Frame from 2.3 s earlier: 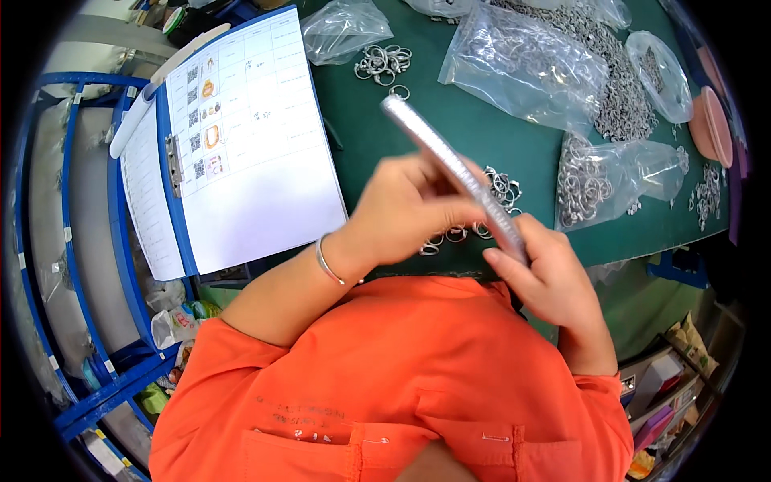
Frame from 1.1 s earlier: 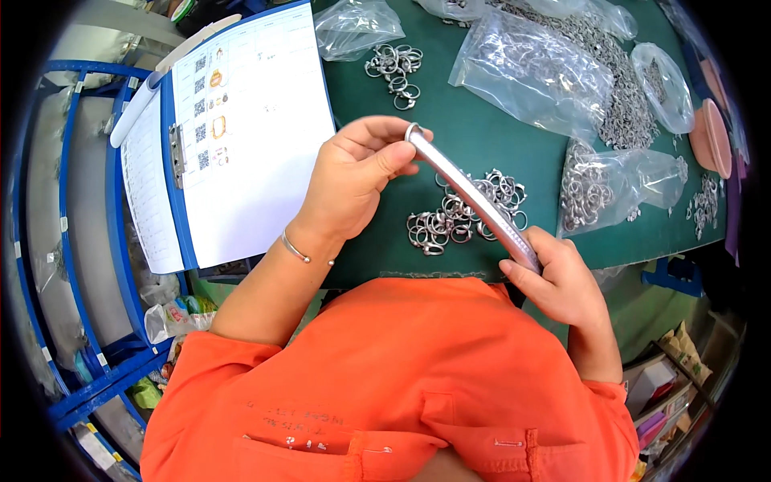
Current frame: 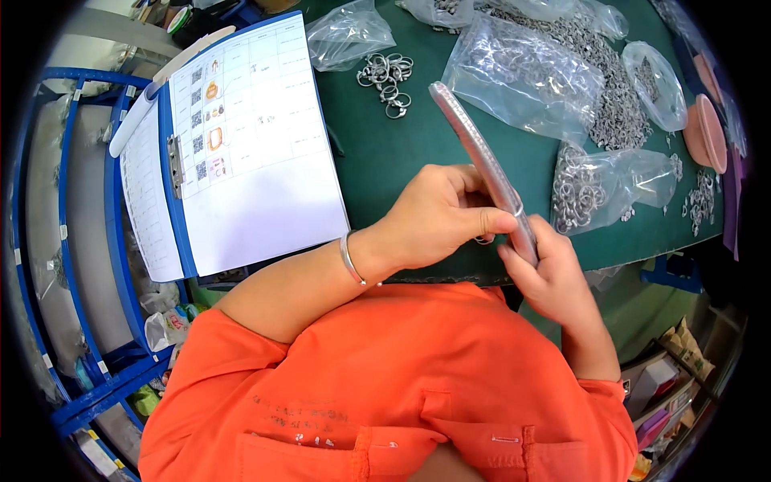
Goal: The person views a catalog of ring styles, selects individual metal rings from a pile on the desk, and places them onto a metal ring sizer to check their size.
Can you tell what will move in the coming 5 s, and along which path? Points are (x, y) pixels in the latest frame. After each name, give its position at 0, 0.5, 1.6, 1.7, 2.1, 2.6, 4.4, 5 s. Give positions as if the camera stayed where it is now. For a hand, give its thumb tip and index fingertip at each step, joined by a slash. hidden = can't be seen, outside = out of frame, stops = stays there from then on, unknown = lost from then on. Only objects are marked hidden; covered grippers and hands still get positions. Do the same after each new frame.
metal ring sizer stick: (494, 176) (518, 178) (468, 212) (444, 210) (425, 226) (483, 214) (528, 133) (513, 153)
silver ring: (516, 205) (366, 83) hidden hidden hidden hidden hidden hidden
silver ring: hidden (432, 182) (434, 166) (466, 216) (462, 243) hidden hidden hidden
left hand: (507, 222)/(511, 201) (383, 87)/(371, 75) (424, 177)/(435, 161) (453, 236)/(462, 204) (458, 267)/(466, 229) (462, 196)/(463, 171) (445, 195)/(449, 187) (453, 216)/(458, 188)
right hand: (503, 249)/(512, 250) (519, 251)/(529, 257) (498, 269)/(506, 261) (489, 270)/(494, 260) (487, 268)/(494, 260) (507, 285)/(512, 284) (481, 214)/(500, 188) (478, 214)/(490, 195)

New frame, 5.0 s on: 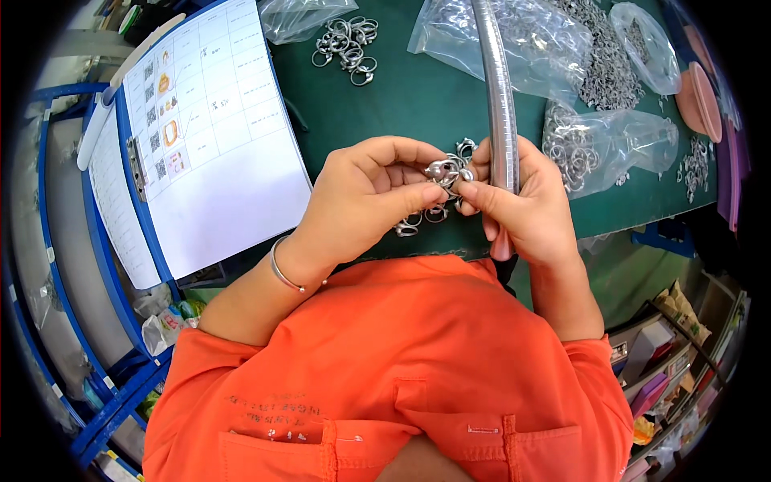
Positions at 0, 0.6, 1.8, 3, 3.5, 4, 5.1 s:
metal ring sizer stick: (502, 114) (497, 118) (406, 183) (486, 176) (518, 155) (456, 181) (532, 169)
silver ring: (437, 172) (437, 189) (445, 207) (340, 52) hidden hidden hidden
silver ring: hidden hidden hidden hidden (452, 158) (426, 149) hidden
left hand: (437, 188)/(440, 156) (442, 191)/(442, 181) (429, 212)/(420, 142) (357, 56)/(352, 48) (442, 154)/(436, 153) (421, 165)/(415, 121) (412, 103)/(403, 91)
right hand: (465, 184)/(477, 162) (463, 186)/(472, 171) (464, 241)/(473, 224) (505, 248)/(498, 241) (520, 228)/(516, 219) (496, 242)/(500, 233) (529, 229)/(527, 225)

